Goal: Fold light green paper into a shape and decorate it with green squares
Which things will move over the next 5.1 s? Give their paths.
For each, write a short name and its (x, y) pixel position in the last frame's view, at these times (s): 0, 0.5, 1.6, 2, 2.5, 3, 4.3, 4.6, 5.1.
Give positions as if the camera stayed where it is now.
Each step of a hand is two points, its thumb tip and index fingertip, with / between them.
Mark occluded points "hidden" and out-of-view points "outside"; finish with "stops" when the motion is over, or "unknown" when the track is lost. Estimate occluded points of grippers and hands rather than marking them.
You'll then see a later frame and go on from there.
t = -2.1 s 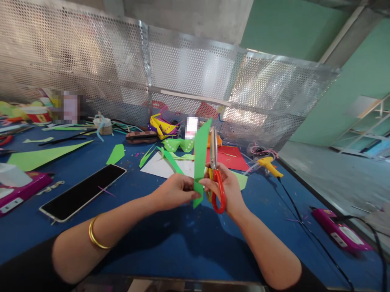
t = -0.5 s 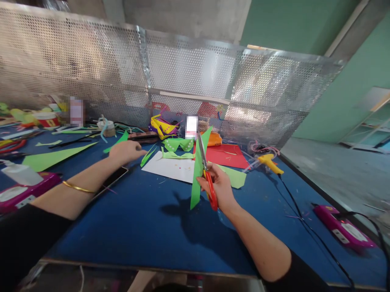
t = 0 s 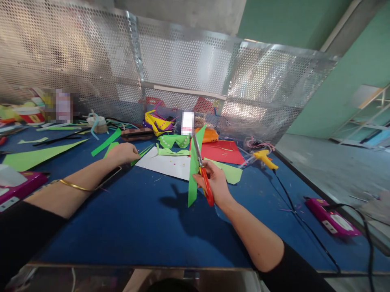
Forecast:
red and yellow scissors: (203, 172) (207, 168) (200, 173) (203, 171) (201, 172) (209, 168) (202, 181) stops
wide pointed green paper strip: (194, 165) (198, 165) (174, 152) (176, 155) (178, 152) (177, 155) (157, 177) (158, 177) (149, 180)
green paper slivers: (143, 153) hidden (109, 152) stops
left hand: (140, 157)/(137, 156) (128, 152)/(128, 147) (181, 161)/(179, 166) (189, 174)/(185, 177) (190, 174)/(187, 174) (185, 166)/(178, 179) (180, 163)/(179, 165) (181, 163)/(179, 166) (171, 153)/(169, 151)
right hand: (192, 176)/(196, 168) (195, 172)/(201, 165) (188, 180)/(193, 169) (189, 178)/(194, 167) (187, 179)/(193, 168) (196, 174)/(199, 163) (188, 185)/(191, 184) (188, 186)/(194, 187) (194, 186)/(202, 178)

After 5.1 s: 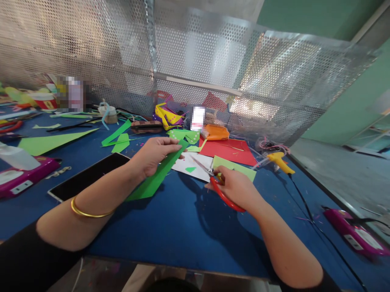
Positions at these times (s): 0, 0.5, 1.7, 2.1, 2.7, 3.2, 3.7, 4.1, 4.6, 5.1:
red and yellow scissors: (216, 180) (205, 199) (207, 198) (207, 198) (207, 198) (200, 196) (202, 196) (207, 192) (216, 177) (217, 175)
wide pointed green paper strip: (160, 174) (167, 189) (189, 178) (182, 148) (185, 142) (180, 143) (174, 136) (174, 134) (169, 130) (167, 126)
left hand: (184, 147)/(182, 145) (198, 169)/(195, 165) (191, 170)/(190, 169) (151, 133)/(146, 131) (202, 167)/(201, 170) (196, 165)/(194, 164) (192, 158)/(190, 157) (190, 156)/(189, 153) (187, 150)/(181, 149) (184, 149)/(181, 146)
right hand: (206, 184)/(213, 176) (207, 200)/(199, 190) (222, 163)/(223, 167) (227, 158)/(225, 161) (203, 172)/(205, 176) (209, 203)/(199, 189) (214, 203)/(200, 184) (215, 200)/(206, 185) (209, 184)/(204, 173) (207, 188)/(208, 170)

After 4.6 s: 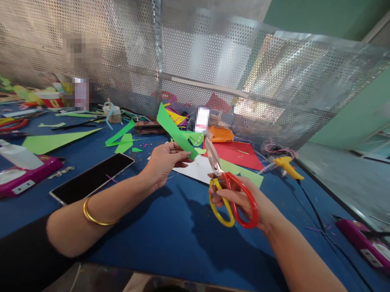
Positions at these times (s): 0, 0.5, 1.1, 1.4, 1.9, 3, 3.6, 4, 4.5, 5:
wide pointed green paper strip: (175, 131) (173, 127) (179, 136) (178, 134) (181, 138) (182, 138) (181, 138) (182, 140) (182, 138) (182, 136)
right hand: (217, 189)/(211, 177) (215, 194)/(214, 174) (210, 195)/(209, 184) (208, 194)/(207, 187) (210, 190)/(208, 185) (211, 190)/(209, 185) (210, 190)/(208, 186) (211, 193)/(209, 187) (212, 192)/(210, 186) (210, 193)/(209, 183)

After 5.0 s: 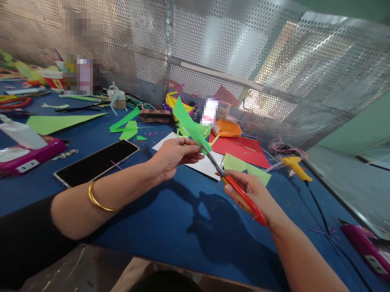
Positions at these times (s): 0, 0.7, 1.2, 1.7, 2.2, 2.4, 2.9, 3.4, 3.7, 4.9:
right hand: (218, 186)/(215, 177) (219, 185)/(216, 180) (219, 183)/(215, 177) (219, 183)/(215, 178) (218, 184)/(214, 180) (218, 184)/(214, 180) (218, 186)/(214, 179) (218, 186)/(214, 181) (218, 185)/(215, 182) (218, 186)/(215, 187)

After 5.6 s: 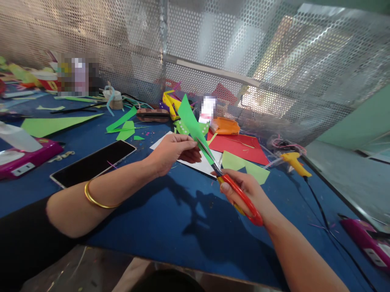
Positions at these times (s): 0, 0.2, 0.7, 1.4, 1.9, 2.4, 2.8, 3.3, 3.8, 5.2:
red and yellow scissors: (224, 178) (224, 179) (224, 179) (224, 179) (226, 178) (225, 178) (223, 179) (224, 178) (228, 175) (248, 164)
wide pointed green paper strip: (193, 126) (192, 126) (192, 126) (192, 127) (192, 127) (195, 129) (195, 131) (192, 130) (174, 118) (212, 171)
left hand: (202, 142)/(199, 152) (203, 145)/(200, 153) (203, 144)/(201, 153) (200, 142)/(197, 149) (200, 142)/(196, 149) (203, 147)/(200, 154) (204, 146)/(200, 154) (198, 136)/(197, 149) (183, 123)/(179, 128) (212, 176)/(208, 177)
right hand: (216, 183)/(211, 178) (216, 181)/(210, 178) (215, 183)/(211, 181) (217, 183)/(211, 178) (218, 180)/(212, 180) (217, 181)/(211, 181) (214, 182)/(211, 184) (215, 182)/(212, 183) (224, 178)/(217, 173) (231, 169)/(235, 158)

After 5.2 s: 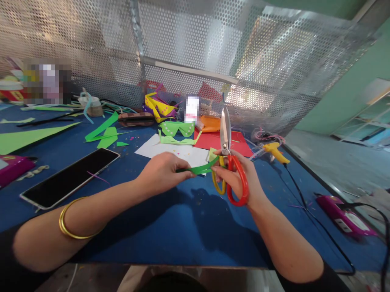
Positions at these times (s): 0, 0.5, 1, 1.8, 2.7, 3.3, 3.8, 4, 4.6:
red and yellow scissors: (228, 159) (232, 159) (230, 157) (212, 176) (212, 176) (217, 178) (221, 165) (224, 162) (215, 168)
wide pointed green paper strip: (196, 170) (193, 165) (183, 150) (171, 145) (172, 147) (167, 144) (128, 136) (131, 138) (140, 142)
short thin green paper strip: hidden (206, 167) (201, 143) (186, 134) (192, 153) (197, 166) (197, 166) (197, 166) (199, 162)
left hand: (196, 174)/(193, 175) (199, 170)/(197, 170) (192, 160)/(190, 156) (182, 147)/(176, 143) (182, 151)/(180, 146) (176, 146)/(171, 142) (145, 123)/(141, 116) (164, 134)/(165, 134) (195, 166)/(193, 168)
right hand: (213, 165)/(217, 155) (216, 160)/(219, 153) (219, 154)/(218, 153) (202, 185)/(205, 184) (203, 185)/(204, 184) (209, 193)/(209, 181) (210, 172)/(212, 163) (212, 167)/(213, 161) (205, 172)/(208, 164)

